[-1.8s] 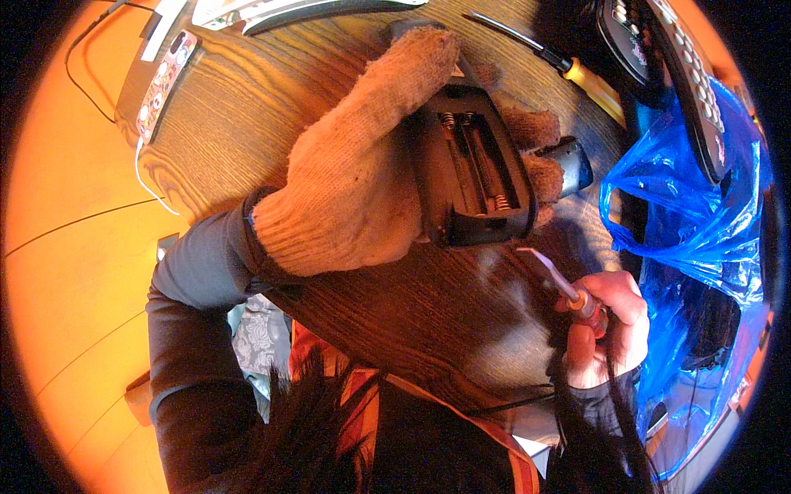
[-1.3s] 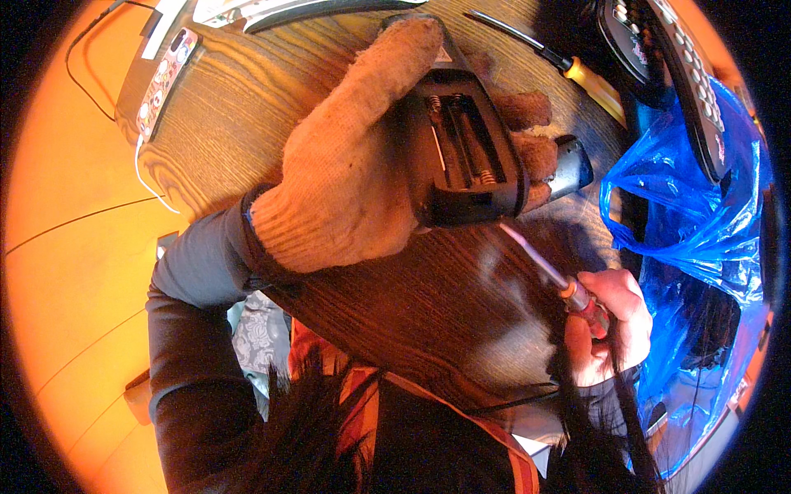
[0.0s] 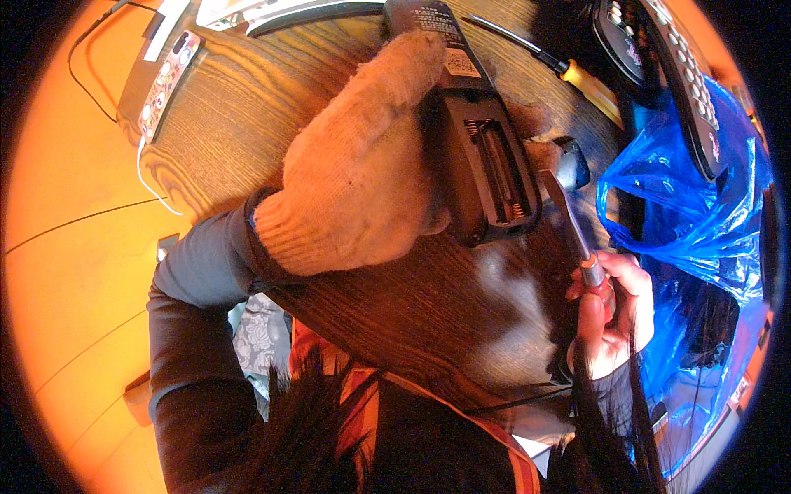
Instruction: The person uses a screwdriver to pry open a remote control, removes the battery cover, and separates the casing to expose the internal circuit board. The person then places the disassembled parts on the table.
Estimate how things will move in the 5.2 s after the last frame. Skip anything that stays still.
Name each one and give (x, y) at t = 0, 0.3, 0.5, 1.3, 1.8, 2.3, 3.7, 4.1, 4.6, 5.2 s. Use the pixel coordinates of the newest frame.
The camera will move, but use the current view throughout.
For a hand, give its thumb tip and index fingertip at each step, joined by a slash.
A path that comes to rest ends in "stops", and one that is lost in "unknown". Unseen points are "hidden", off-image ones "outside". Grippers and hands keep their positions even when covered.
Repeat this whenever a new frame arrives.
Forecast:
black remote control: (467, 119) (464, 109) (440, 111) (463, 114) (428, 129) (422, 137) (473, 155) (452, 167) (481, 198) (458, 114)
red-handled flathead screwdriver: (588, 263) (585, 264) (581, 263) (578, 264) (578, 263) (578, 265) (581, 265) (581, 265) (589, 269) (617, 274)
left hand: (396, 20)/(521, 73) (391, 26)/(502, 74) (392, 23)/(519, 70) (389, 21)/(508, 61) (380, 9)/(509, 96) (362, 24)/(524, 96) (400, 37)/(528, 93) (399, 23)/(536, 83) (441, 68)/(557, 149) (473, 280)/outside
right hand: (582, 294)/(598, 249) (569, 290)/(591, 257) (565, 289)/(588, 258) (563, 290)/(587, 260) (562, 289)/(585, 260) (564, 291)/(585, 263) (573, 291)/(592, 253) (572, 293)/(593, 254) (580, 296)/(597, 258) (617, 292)/(621, 259)

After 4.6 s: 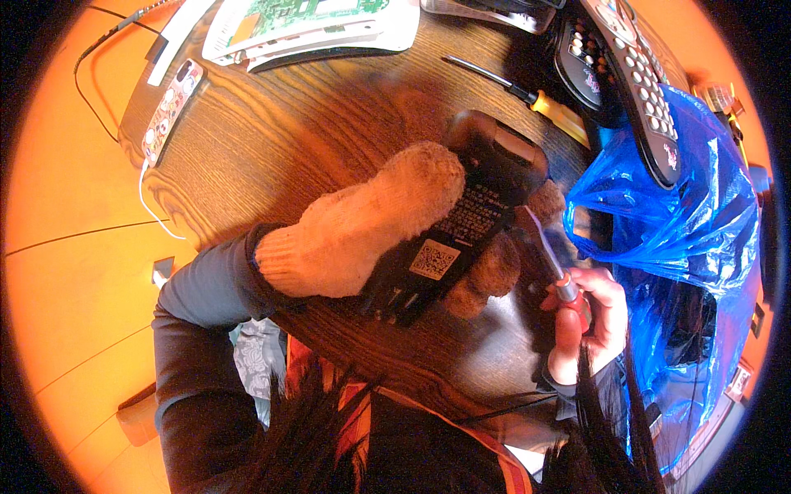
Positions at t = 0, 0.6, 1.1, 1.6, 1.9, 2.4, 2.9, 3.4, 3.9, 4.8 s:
black remote control: (455, 225) (433, 157) (438, 168) (450, 188) (450, 188) (430, 188) (412, 203) (409, 166) (411, 150) (404, 161)
red-handled flathead screwdriver: (562, 282) (588, 284) (575, 282) (552, 248) (545, 250) (579, 271) (576, 266) (579, 271) (577, 271) (573, 273)
left hand: (419, 122)/(523, 178) (450, 293)/(455, 49) (435, 218)/(457, 82) (440, 227)/(468, 115) (440, 227)/(471, 116) (436, 308)/(455, 57) (427, 307)/(446, 80) (298, 41)/(414, 39) (335, 52)/(421, 65) (332, 46)/(449, 75)
right hand: (555, 307)/(571, 271) (589, 300)/(591, 270) (573, 305)/(578, 270) (547, 282)/(559, 240) (546, 282)/(555, 238) (576, 300)/(581, 254) (571, 296)/(579, 248) (573, 307)/(586, 251) (573, 301)/(575, 257) (568, 305)/(577, 255)

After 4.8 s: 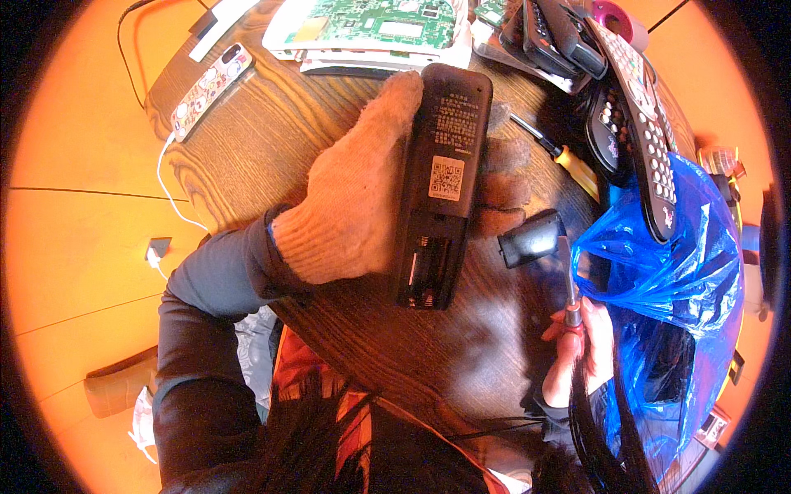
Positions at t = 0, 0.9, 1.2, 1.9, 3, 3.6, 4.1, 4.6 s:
black remote control: (442, 188) (445, 190) (443, 190) (441, 192) (433, 186) (430, 185) (405, 178) (401, 178)
left hand: (400, 68)/(493, 117) (402, 71)/(492, 121) (407, 64)/(496, 123) (406, 62)/(495, 117) (352, 57)/(483, 118) (336, 59)/(476, 91) (397, 67)/(511, 125) (402, 66)/(525, 129)

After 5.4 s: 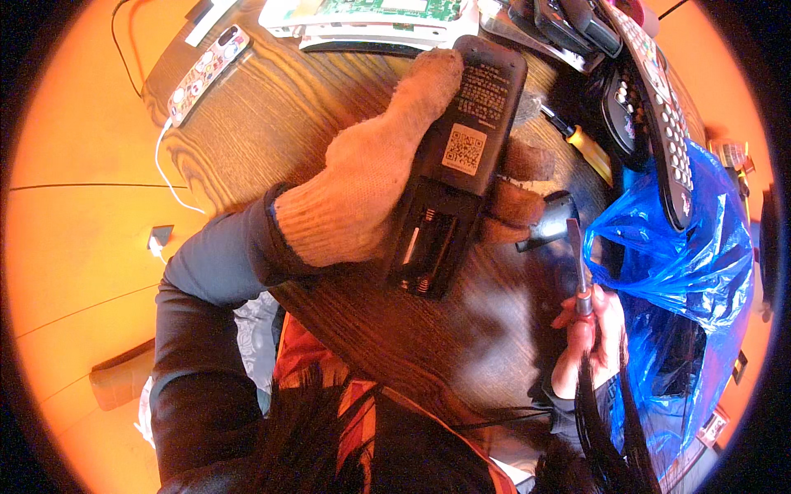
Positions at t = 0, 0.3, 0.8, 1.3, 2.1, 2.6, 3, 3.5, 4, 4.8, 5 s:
black remote control: (457, 167) (467, 172) (477, 183) (465, 183) (457, 171) (458, 169) (413, 159) (414, 157) (408, 151) (480, 164) (474, 151)
left hand: (433, 53)/(515, 109) (527, 245)/(542, 190) (525, 215)/(520, 213) (514, 182)/(519, 204) (411, 50)/(523, 130) (410, 46)/(512, 127) (371, 31)/(484, 69) (386, 51)/(473, 79) (392, 51)/(467, 69) (457, 79)/(513, 119) (451, 66)/(512, 115)
right hand: (580, 323)/(589, 279) (578, 327)/(590, 279) (570, 321)/(583, 282) (566, 315)/(581, 283) (567, 314)/(582, 284) (574, 326)/(583, 282) (569, 315)/(583, 284) (577, 327)/(587, 281) stops

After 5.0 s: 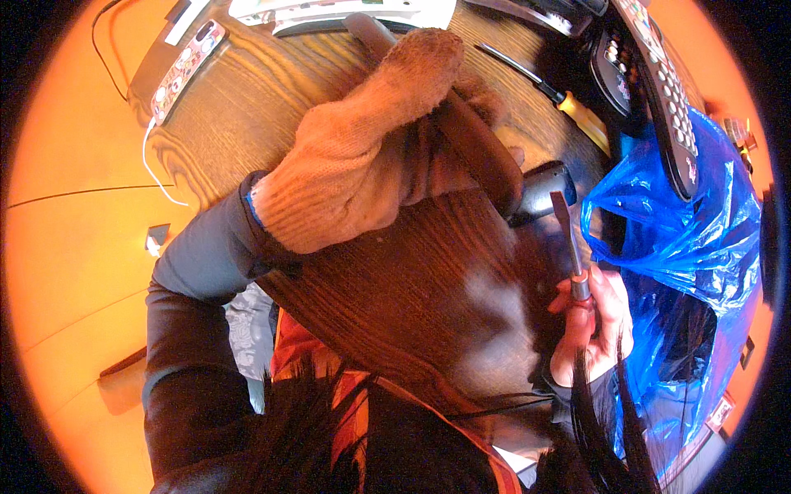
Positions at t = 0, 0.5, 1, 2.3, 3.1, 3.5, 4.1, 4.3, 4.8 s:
black remote control: (447, 117) (450, 112) (449, 112) (480, 156) (482, 199) (482, 201) (462, 174) (465, 183) (465, 181)
red-handled flathead screwdriver: (580, 280) (573, 281) (563, 282) (573, 281) (585, 252) (579, 253) (567, 251) (560, 259) (557, 254)
left hand: (411, 28)/(489, 78) (397, 25)/(479, 88) (398, 24)/(477, 82) (541, 237)/(502, 165) (474, 265)/(484, 137) (472, 266)/(491, 142) (452, 214)/(458, 109) (453, 222)/(464, 117) (450, 214)/(467, 117)
right hand: (574, 303)/(580, 262) (574, 301)/(578, 263) (565, 302)/(572, 263) (569, 307)/(578, 263) (574, 284)/(588, 241) (571, 283)/(583, 240) (566, 285)/(574, 239) (562, 288)/(568, 241) (559, 282)/(569, 236)

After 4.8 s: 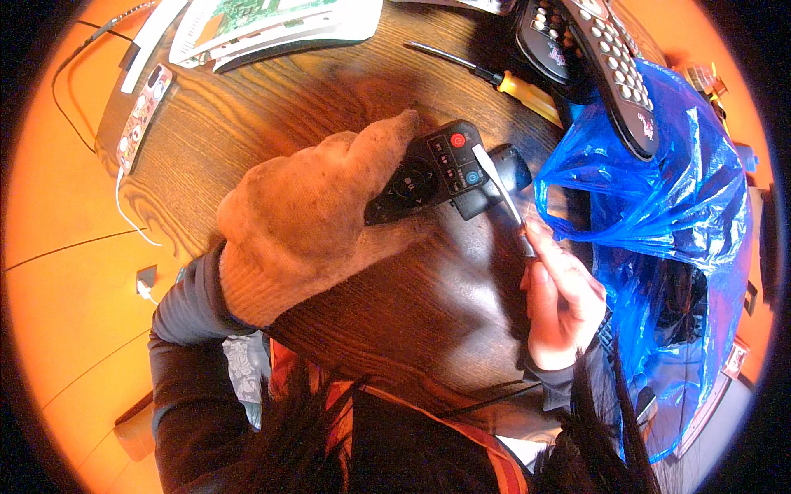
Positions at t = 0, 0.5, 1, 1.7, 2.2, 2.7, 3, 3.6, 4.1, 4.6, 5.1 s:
black remote control: (413, 183) (419, 186) (417, 188) (417, 167) (381, 162) (361, 139) (368, 143) (382, 151) (378, 123) (386, 133) (439, 189)
red-handled flathead screwdriver: (523, 238) (522, 237) (532, 238) (562, 252) (552, 262) (554, 259) (543, 251) (583, 258) (558, 251) (556, 254) (578, 235)
left hand: (405, 217)/(405, 118) (402, 228)/(408, 132) (413, 226)/(407, 125) (428, 249)/(422, 129) (324, 68)/(453, 125) (306, 62)/(422, 87) (312, 59)/(417, 79) (337, 59)/(431, 99) (319, 53)/(422, 64) (345, 96)/(435, 105) (409, 282)/(450, 166)
right hand: (531, 266)/(531, 219) (533, 265)/(530, 220) (534, 264)/(535, 221) (557, 284)/(561, 225) (563, 295)/(555, 237) (564, 285)/(552, 234) (552, 277)/(544, 228) (579, 275)/(572, 225) (563, 278)/(559, 230) (565, 280)/(559, 234) (537, 273)/(595, 223)

